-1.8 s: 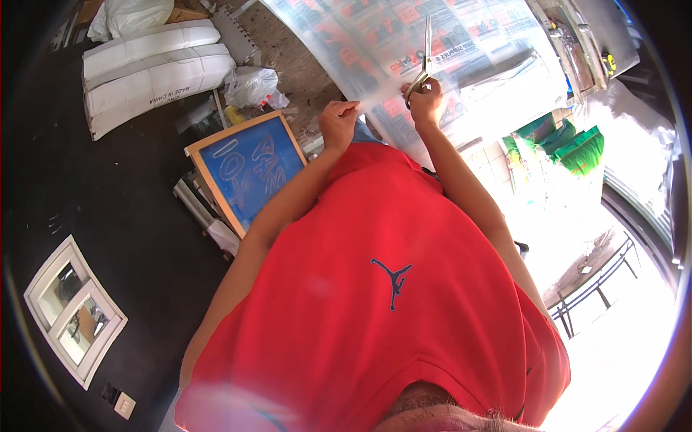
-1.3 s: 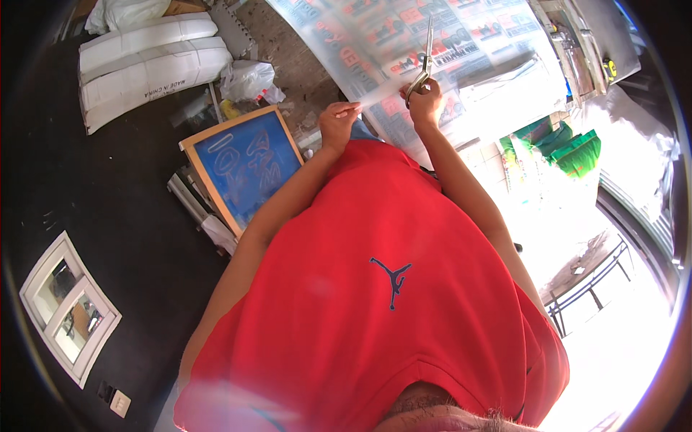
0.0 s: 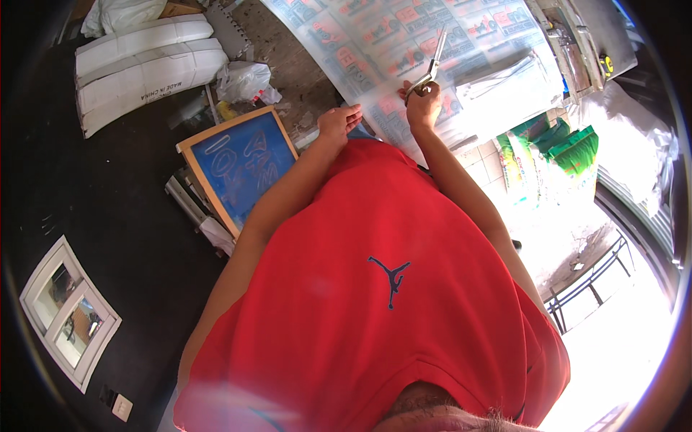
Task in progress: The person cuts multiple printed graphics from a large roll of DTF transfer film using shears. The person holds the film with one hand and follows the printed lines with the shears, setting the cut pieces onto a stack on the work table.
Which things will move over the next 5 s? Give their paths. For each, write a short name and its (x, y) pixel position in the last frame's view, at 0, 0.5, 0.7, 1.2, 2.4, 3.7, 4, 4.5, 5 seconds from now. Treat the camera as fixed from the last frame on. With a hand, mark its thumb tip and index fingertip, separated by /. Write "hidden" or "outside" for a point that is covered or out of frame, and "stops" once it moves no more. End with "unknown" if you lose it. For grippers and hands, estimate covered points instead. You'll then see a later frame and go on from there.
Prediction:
large metal shears: (430, 73) (429, 69) (429, 69) (445, 127) (412, 116) (376, 66) (368, 61) (354, 40) (351, 35)
large printed transfer film sheet: (416, 45) (416, 46) (416, 44) (413, 48) (413, 47) (409, 21) (409, 17) (403, 7) (403, 2)
left hand: (358, 103)/(351, 105) (349, 93)/(334, 89) (359, 80)/(353, 70) (361, 81)/(356, 67) (360, 83)/(353, 69) (356, 84)/(349, 68) (354, 83)/(347, 68) (354, 83)/(346, 68) (347, 81)/(341, 65)
right hand: (407, 81)/(420, 81) (401, 80)/(420, 78) (401, 80)/(421, 78) (463, 146)/(445, 140) (412, 131)/(411, 132) (375, 71)/(383, 89) (365, 64)/(372, 81) (351, 47)/(361, 63) (342, 43)/(350, 51)

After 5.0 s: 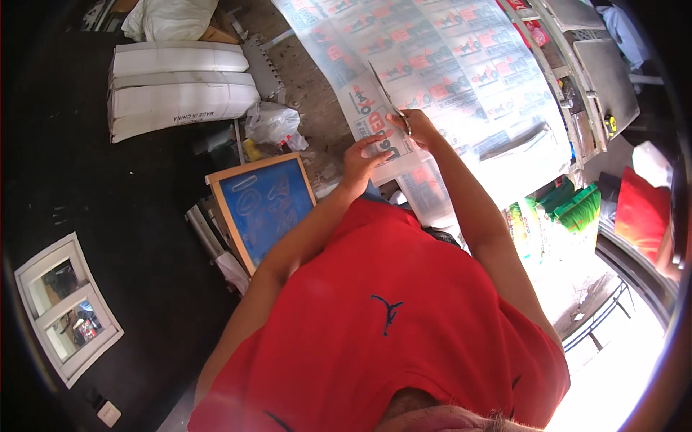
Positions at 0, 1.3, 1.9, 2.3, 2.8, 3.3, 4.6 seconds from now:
large metal shears: (393, 105) (388, 94) (370, 70) (363, 60) (357, 49) (346, 39) (344, 25)
large printed transfer film sheet: (443, 81) (421, 53) (421, 51) (419, 39) (404, 29) (395, 24) (394, 12)
left hand: (388, 151)/(383, 134) (351, 86)/(349, 74) (346, 82)/(344, 69) (348, 83)/(346, 70) (350, 83)/(350, 72) (349, 82)/(349, 70) (308, 15)/(307, 7)
right hand: (385, 113)/(389, 119) (390, 101)/(394, 115) (371, 73)/(375, 90) (364, 63)/(366, 79) (355, 49)/(357, 64) (346, 37)/(351, 56) (343, 24)/(345, 37)

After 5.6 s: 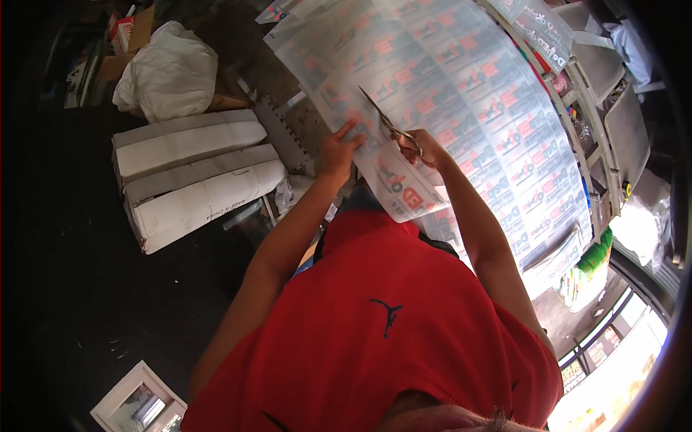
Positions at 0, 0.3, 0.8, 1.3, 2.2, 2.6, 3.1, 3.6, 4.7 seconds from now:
large metal shears: (389, 125) (384, 121) (384, 121) (377, 117) (366, 96) (364, 97) (362, 83) (356, 77) (339, 58)
large printed transfer film sheet: (465, 119) (458, 110) (451, 110) (442, 102) (433, 86) (431, 84) (422, 75) (412, 74) (395, 60)
left hand: (365, 134)/(357, 118) (362, 135)/(355, 120) (330, 95)/(312, 83) (332, 99)/(324, 82) (334, 100)/(326, 83) (334, 100)/(327, 85) (333, 99)/(325, 84) (334, 102)/(327, 87) (335, 101)/(330, 87)
right hand: (395, 135)/(393, 142) (389, 135)/(391, 142) (389, 130)/(389, 140) (380, 129)/(381, 135) (365, 98)/(368, 112) (362, 102)/(368, 114) (357, 88)/(370, 102) (349, 78)/(362, 93) (334, 58)/(347, 74)

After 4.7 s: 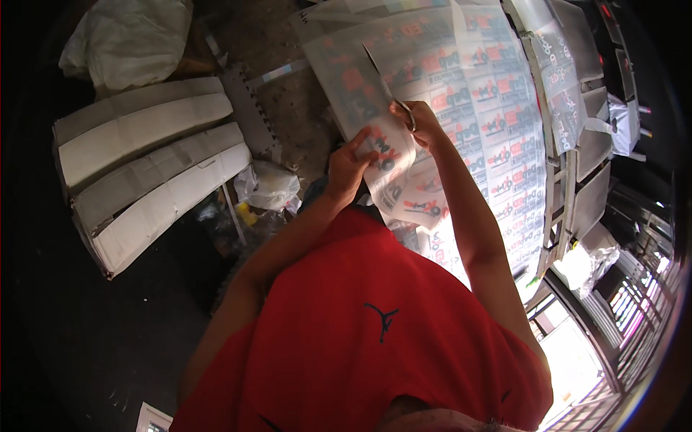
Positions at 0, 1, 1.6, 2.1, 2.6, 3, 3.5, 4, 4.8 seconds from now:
large metal shears: (391, 95) (382, 65) (370, 45) (354, 15) (487, 225) (448, 221) (471, 288) (503, 359) (513, 375)
large printed transfer film sheet: (460, 135) (461, 122) (467, 120) (447, 156) stops
long printed film strip: hidden hidden hidden (383, 143) (397, 177) (418, 208) (458, 275) (535, 369) (519, 339)
left hand: (377, 153)/(371, 127) (382, 156)/(377, 129) (382, 155)/(374, 128) (392, 168)/(392, 147) (358, 111)/(358, 95) (407, 142)/(415, 113) (506, 262)/(531, 227) (533, 378)/(562, 376) (552, 266)/(570, 225)
right hand: (390, 97)/(391, 114) (381, 65)/(375, 80) (368, 44)/(380, 65) (355, 30)/(363, 42) (467, 233)/(481, 226) (425, 232)/(450, 214) (457, 288)/(464, 289) (495, 368)/(501, 349) (521, 362)/(516, 366)

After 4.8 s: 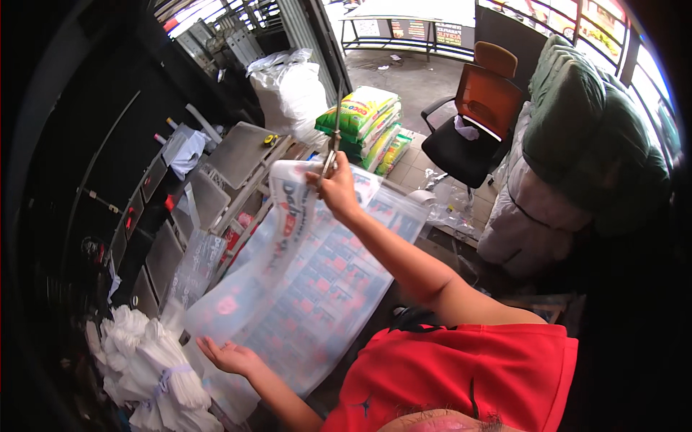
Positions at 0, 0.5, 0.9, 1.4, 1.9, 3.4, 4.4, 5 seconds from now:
large metal shears: (334, 143) (353, 279) (356, 271) (326, 287) (290, 382) (274, 412) (266, 409) (261, 410)
long printed film strip: (283, 232) (333, 302) (340, 300) (328, 305) (298, 359) (289, 370) (281, 374) (276, 373)
left hand: (208, 336)/(194, 336) (274, 380)/(257, 392) (266, 391)/(253, 401) (266, 407)/(265, 405) (269, 402)/(270, 399) (259, 403)/(255, 398) (253, 406)/(249, 402) (252, 408)/(248, 403)
right hand: (306, 173)/(323, 161) (357, 294)/(365, 281) (363, 289)/(368, 278) (339, 301)/(341, 288) (297, 394)/(308, 390) (273, 421)/(287, 424) (267, 418)/(279, 419) (263, 418)/(273, 418)

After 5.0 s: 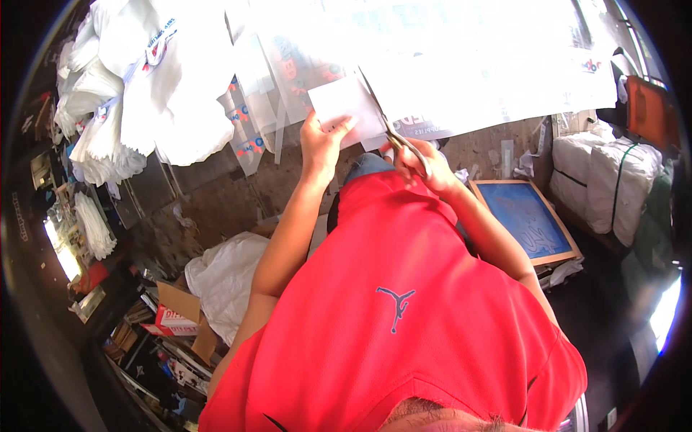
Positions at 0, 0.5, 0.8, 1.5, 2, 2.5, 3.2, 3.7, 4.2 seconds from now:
large metal shears: (388, 127) (367, 120) (357, 106) (437, 130) (481, 118) (478, 119) (478, 111) (478, 117) (474, 123)
long printed film strip: (476, 86) (473, 82) (478, 81) (481, 80) (475, 73) (482, 69) (483, 68) (480, 69) (474, 68)
small blank film offcut: (343, 108) (328, 102) (324, 104) hidden hidden hidden hidden hidden hidden
left hand: (352, 116)/(343, 104) (337, 106)/(331, 95) (333, 109)/(327, 98) (361, 101)/(362, 110) (323, 99)/(324, 99) (306, 106)/(307, 106) (294, 100)/(302, 104) (295, 102)/(303, 106) (304, 103)/(303, 105)
right hand: (403, 147)/(386, 151) (369, 135)/(367, 140) (360, 120)/(361, 132) (446, 167)/(449, 150) (477, 147)/(486, 141) (484, 146)/(482, 137) (485, 139)/(484, 132) (482, 145)/(483, 138) (478, 152)/(480, 143)

